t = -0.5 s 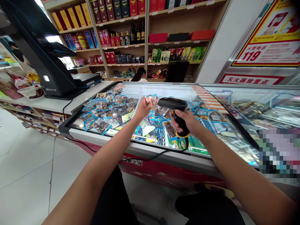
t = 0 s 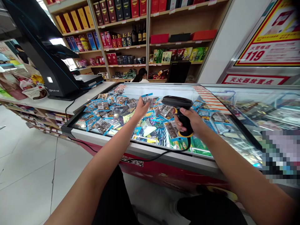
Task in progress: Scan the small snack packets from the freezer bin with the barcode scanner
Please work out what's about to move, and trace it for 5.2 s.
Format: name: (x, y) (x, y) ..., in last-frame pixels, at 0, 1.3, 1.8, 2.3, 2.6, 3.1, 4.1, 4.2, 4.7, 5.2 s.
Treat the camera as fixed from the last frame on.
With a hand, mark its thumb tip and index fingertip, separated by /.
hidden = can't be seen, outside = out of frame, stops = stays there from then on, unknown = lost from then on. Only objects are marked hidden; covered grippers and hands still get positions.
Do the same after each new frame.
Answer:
blue-edged clear snack packet: hidden hidden (143, 99) (155, 100) (156, 100) (157, 100) (151, 96) (150, 95) (150, 95) (155, 101)
left hand: (150, 103)/(148, 100) (129, 105)/(128, 102) (143, 105)/(141, 102) (155, 106)/(155, 98) (156, 106)/(157, 99) (156, 106)/(157, 99) (152, 100)/(153, 97) (151, 99)/(151, 97) (151, 98)/(151, 97) (152, 105)/(151, 103)
right hand: (178, 108)/(176, 112) (181, 104)/(179, 112) (177, 106)/(176, 112) (180, 106)/(178, 112) (180, 106)/(178, 112) (180, 106)/(178, 112) (179, 108)/(175, 113) (179, 108)/(175, 113) (178, 108)/(175, 113) (182, 102)/(178, 109)

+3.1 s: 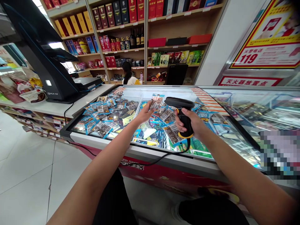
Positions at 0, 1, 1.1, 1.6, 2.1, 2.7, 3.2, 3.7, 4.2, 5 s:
black and yellow barcode scanner: (182, 111) (179, 112) (180, 112) (180, 112) (183, 109) (184, 109) (184, 110) (184, 111) (179, 114) (176, 118)
blue-edged clear snack packet: (157, 103) (151, 98) (150, 98) (150, 97) (154, 103) hidden hidden hidden hidden hidden
blue-edged clear snack packet: hidden hidden hidden hidden hidden hidden (139, 109) (136, 107) (143, 103) (141, 102)
left hand: (156, 108)/(156, 101) (151, 102)/(152, 99) (150, 101)/(151, 99) (150, 101)/(150, 99) (152, 107)/(150, 105) (128, 108)/(126, 106) (139, 112)/(140, 110) (135, 111)/(134, 105) (144, 102)/(142, 98) (141, 101)/(142, 98)
right hand: (180, 109)/(177, 115) (178, 110)/(175, 115) (178, 110)/(175, 116) (178, 111)/(175, 116) (181, 105)/(178, 111) (179, 107)/(177, 113) (180, 107)/(177, 113) (179, 106)/(177, 113) (175, 111)/(172, 116) (171, 114)/(170, 121)

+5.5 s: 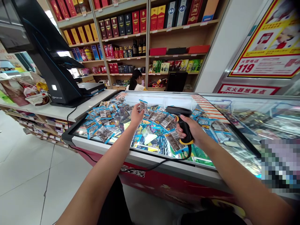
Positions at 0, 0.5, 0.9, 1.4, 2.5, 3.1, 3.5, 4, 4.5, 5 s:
black and yellow barcode scanner: (181, 119) (182, 120) (182, 120) (182, 120) (190, 123) (221, 152) stops
blue-edged clear snack packet: (143, 107) (151, 115) hidden hidden hidden hidden hidden hidden hidden hidden
left hand: (144, 109)/(141, 105) (150, 115)/(150, 111) (133, 114)/(127, 110) (128, 113)/(117, 109) (142, 118)/(140, 115) stops
right hand: (178, 115)/(176, 120) (177, 115)/(176, 121) (177, 116)/(177, 122) (177, 116)/(177, 122) (190, 125)/(195, 135) outside outside outside stops

